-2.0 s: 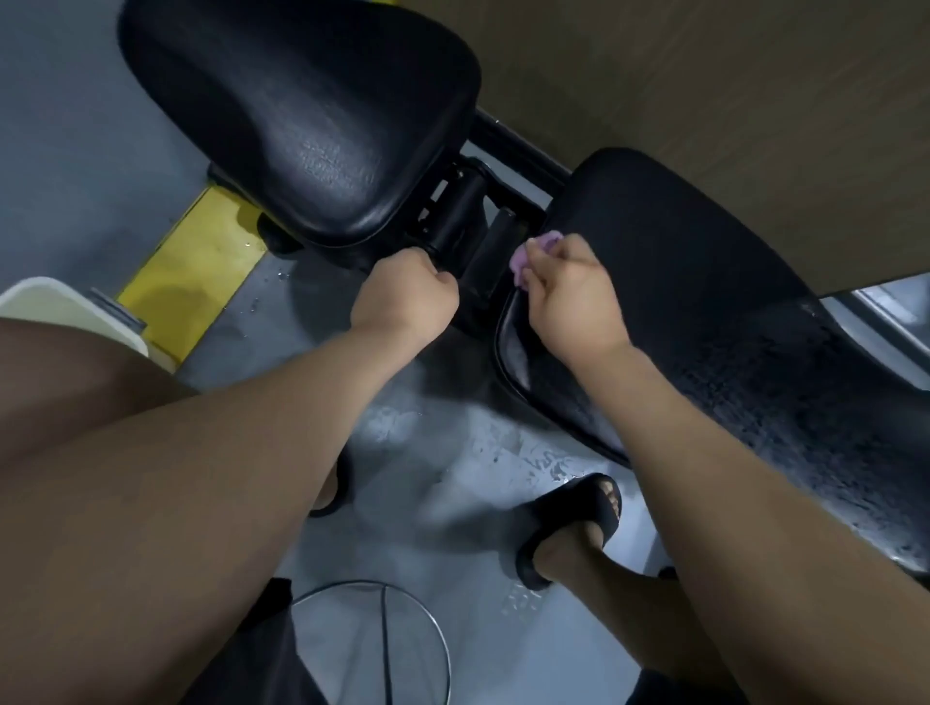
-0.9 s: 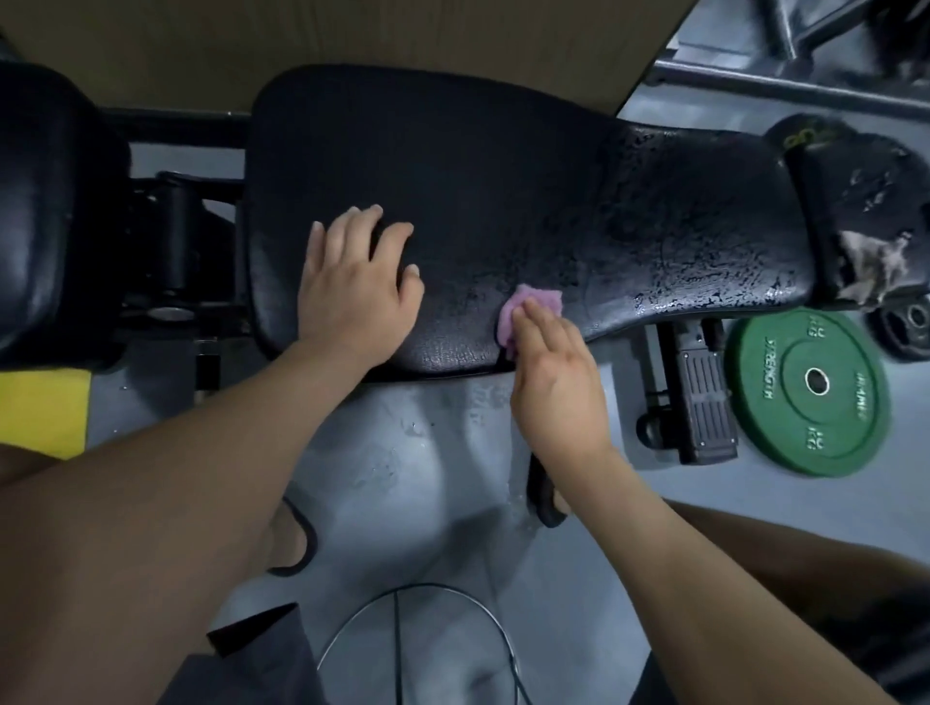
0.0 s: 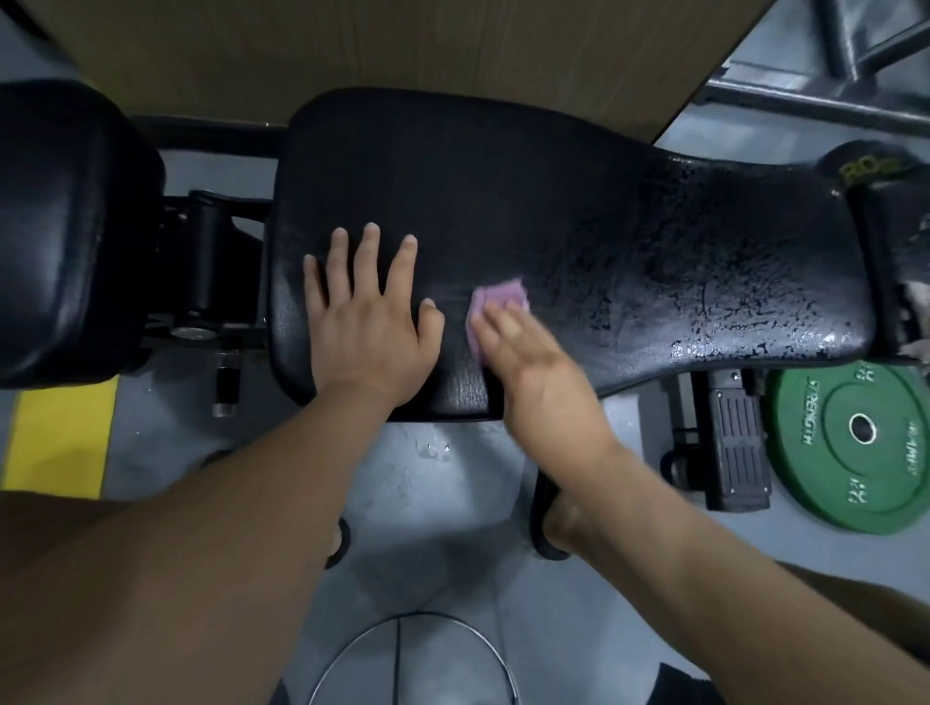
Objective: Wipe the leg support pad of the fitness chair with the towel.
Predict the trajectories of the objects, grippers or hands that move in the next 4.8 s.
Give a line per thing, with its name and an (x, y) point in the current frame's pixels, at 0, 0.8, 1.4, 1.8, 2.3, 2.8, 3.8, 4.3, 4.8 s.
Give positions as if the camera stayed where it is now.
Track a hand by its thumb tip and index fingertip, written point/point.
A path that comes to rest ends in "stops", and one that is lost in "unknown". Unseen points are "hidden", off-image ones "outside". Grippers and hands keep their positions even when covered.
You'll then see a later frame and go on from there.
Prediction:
small pink-purple towel: (497, 310) (492, 238) (492, 303) (504, 197) (520, 149) (536, 130) (549, 118) (597, 124) (620, 133)
left hand: (423, 299)/(402, 236) (426, 302)/(398, 242) (426, 279)/(403, 239) (434, 263)/(413, 204) (434, 263)/(413, 208) (434, 264)/(413, 206) (435, 257)/(413, 204) stops
right hand: (536, 377)/(497, 312) (525, 292)/(486, 233) (495, 355)/(481, 298) (530, 246)/(498, 190) (557, 213)/(519, 145) (550, 181)/(533, 127) (575, 175)/(538, 130) (620, 180)/(586, 135) (631, 173)/(620, 144)

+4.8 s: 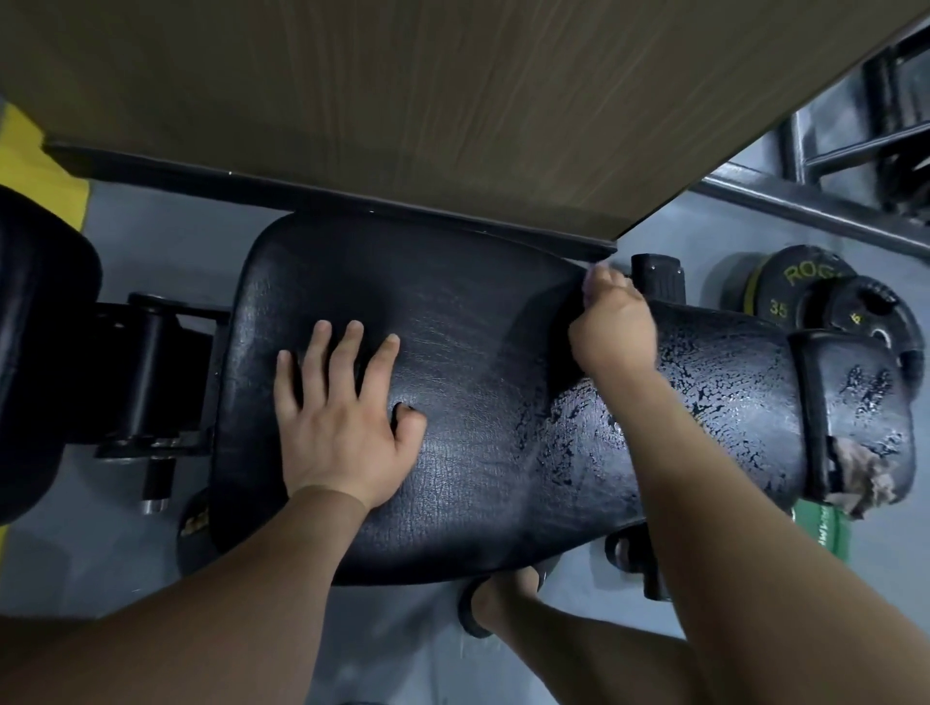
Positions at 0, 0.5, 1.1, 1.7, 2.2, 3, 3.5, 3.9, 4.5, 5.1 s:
small pink-purple towel: (596, 278) (559, 292) (528, 401) (545, 381) (542, 369) (544, 516) (562, 486) (563, 445) (593, 384) (570, 331)
left hand: (399, 404)/(382, 341) (401, 403)/(381, 339) (400, 400)/(381, 337) (400, 398)/(381, 334) (399, 395)/(381, 333) (464, 450)/(433, 380) stops
right hand: (603, 322)/(595, 285) (536, 321)/(558, 283) (513, 445)/(528, 397) (531, 420)/(549, 377) (525, 411)/(539, 368) (543, 604)/(538, 519) (572, 550)/(556, 488) (575, 509)/(562, 447) (601, 438)/(591, 376) (558, 381)/(563, 320)

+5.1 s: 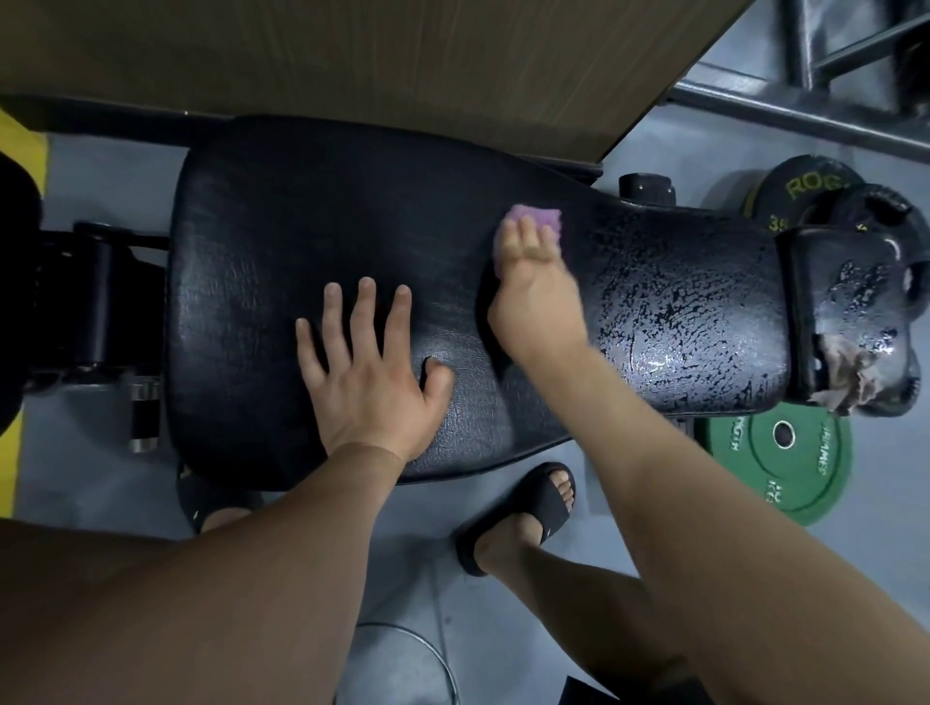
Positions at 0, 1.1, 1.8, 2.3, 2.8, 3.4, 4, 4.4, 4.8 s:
small pink-purple towel: (529, 230) (616, 199) (620, 200) (597, 207) (549, 262) (508, 338) (545, 297) (521, 397) (583, 392)
left hand: (430, 359)/(392, 288) (428, 358)/(393, 289) (429, 357)/(391, 288) (428, 357)/(391, 289) (428, 355)/(392, 287) (425, 353)/(390, 286) (426, 354)/(392, 289) (428, 353)/(396, 290) (502, 373)/(498, 305)
right hand: (518, 284)/(522, 221) (610, 248)/(609, 193) (619, 259)/(602, 216) (597, 266)/(593, 198) (563, 330)/(543, 260) (515, 407)/(497, 346) (507, 347)/(537, 290) (496, 452)/(513, 394) (568, 468)/(578, 392)

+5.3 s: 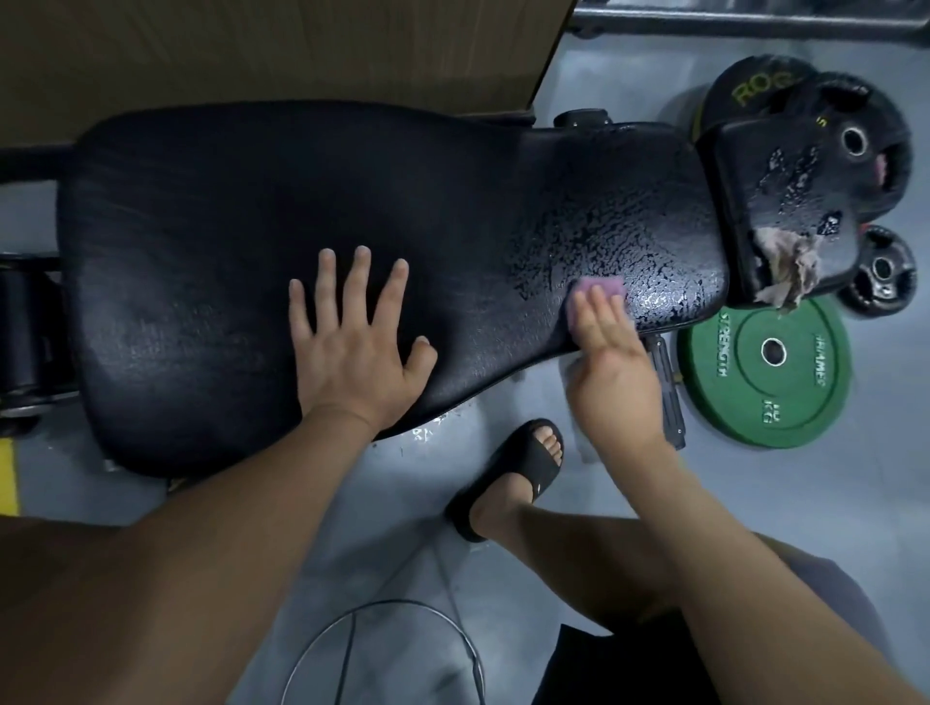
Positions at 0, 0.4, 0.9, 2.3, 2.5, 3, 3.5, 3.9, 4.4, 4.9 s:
small pink-purple towel: (594, 298) (605, 301) (542, 276) (506, 253) (567, 188) (530, 180) (544, 155) (564, 134) (623, 120) (546, 133)
right hand: (596, 369)/(590, 296) (605, 370)/(602, 300) (536, 338)/(528, 285) (540, 311)/(499, 256) (565, 245)/(554, 189) (544, 250)/(521, 195) (572, 214)/(536, 159) (583, 199)/(551, 140) (626, 176)/(616, 114) (548, 201)/(531, 139)

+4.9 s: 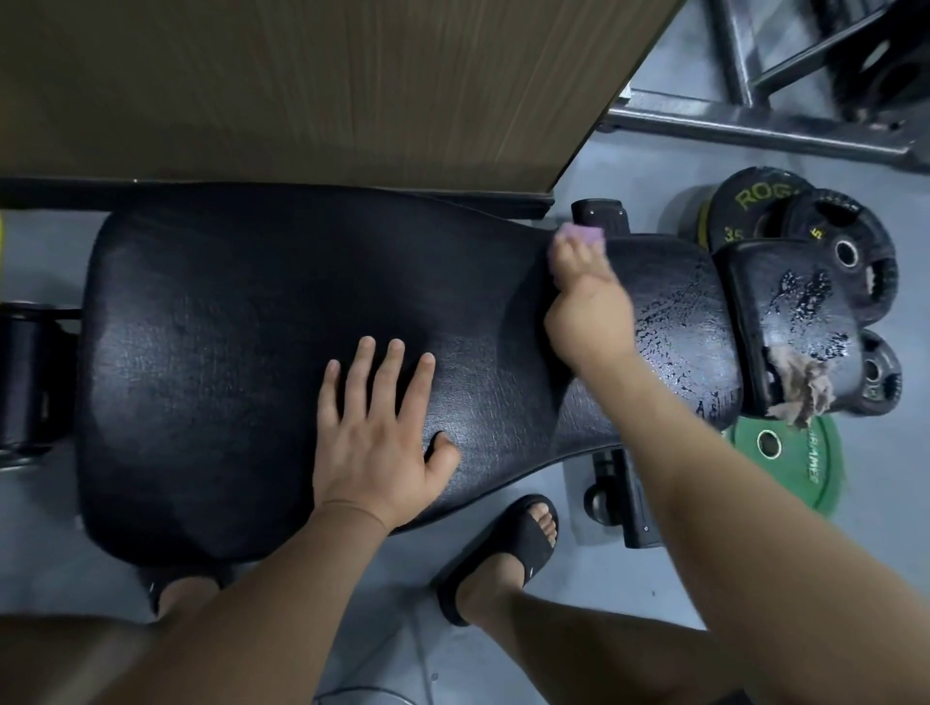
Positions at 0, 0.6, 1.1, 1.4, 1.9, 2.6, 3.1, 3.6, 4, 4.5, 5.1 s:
small pink-purple towel: (580, 240) (478, 297) (500, 257) (608, 260) (594, 357) (670, 395) (723, 390) (727, 401) (723, 382) (664, 361) (675, 328)
left hand: (438, 434)/(415, 358) (440, 432)/(413, 356) (434, 430)/(415, 355) (436, 427)/(415, 353) (443, 426)/(421, 350) (550, 419)/(549, 354) stops
right hand: (577, 304)/(563, 242) (502, 369)/(470, 311) (503, 320)/(487, 249) (596, 312)/(598, 248) (602, 426)/(585, 357) (688, 469)/(660, 400) (705, 461)/(709, 388) (707, 460)/(724, 395) (715, 442)/(714, 382) (673, 428)/(652, 368) (648, 363)/(658, 329)

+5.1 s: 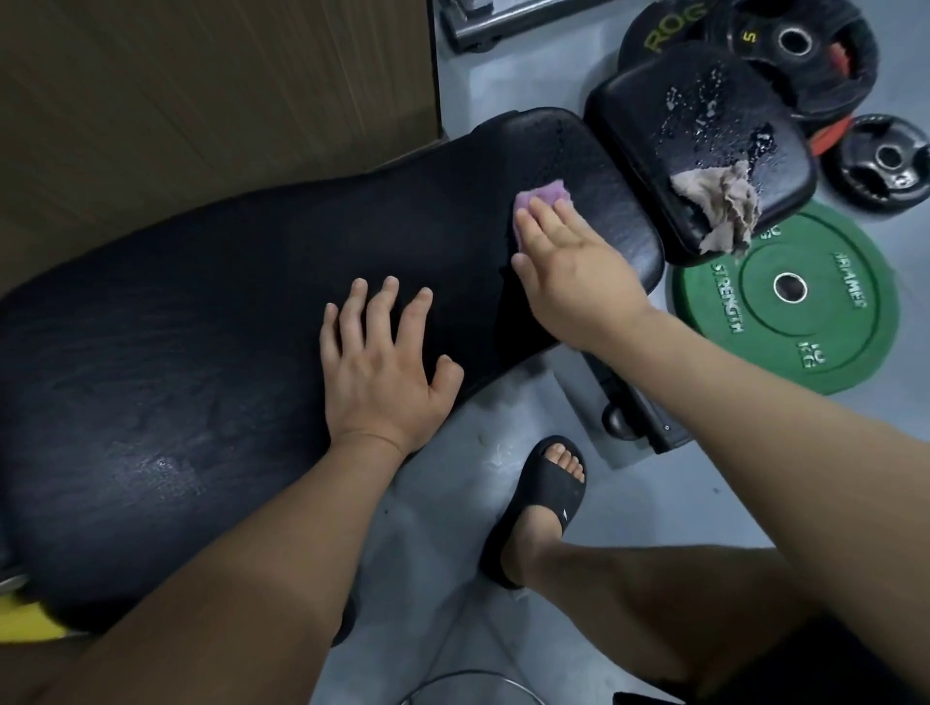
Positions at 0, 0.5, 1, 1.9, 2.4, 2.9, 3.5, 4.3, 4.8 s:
small pink-purple towel: (541, 205) (506, 197) (479, 186) (580, 150) (502, 116) (437, 148) (535, 203) (667, 276) (619, 213)
right hand: (521, 254)/(535, 215) (502, 245)/(500, 204) (482, 244)/(472, 200) (560, 191)/(577, 147) (486, 150)/(489, 109) (433, 189)/(423, 142) (517, 100)/(535, 114) (660, 268)/(652, 279) (583, 248)/(615, 214)

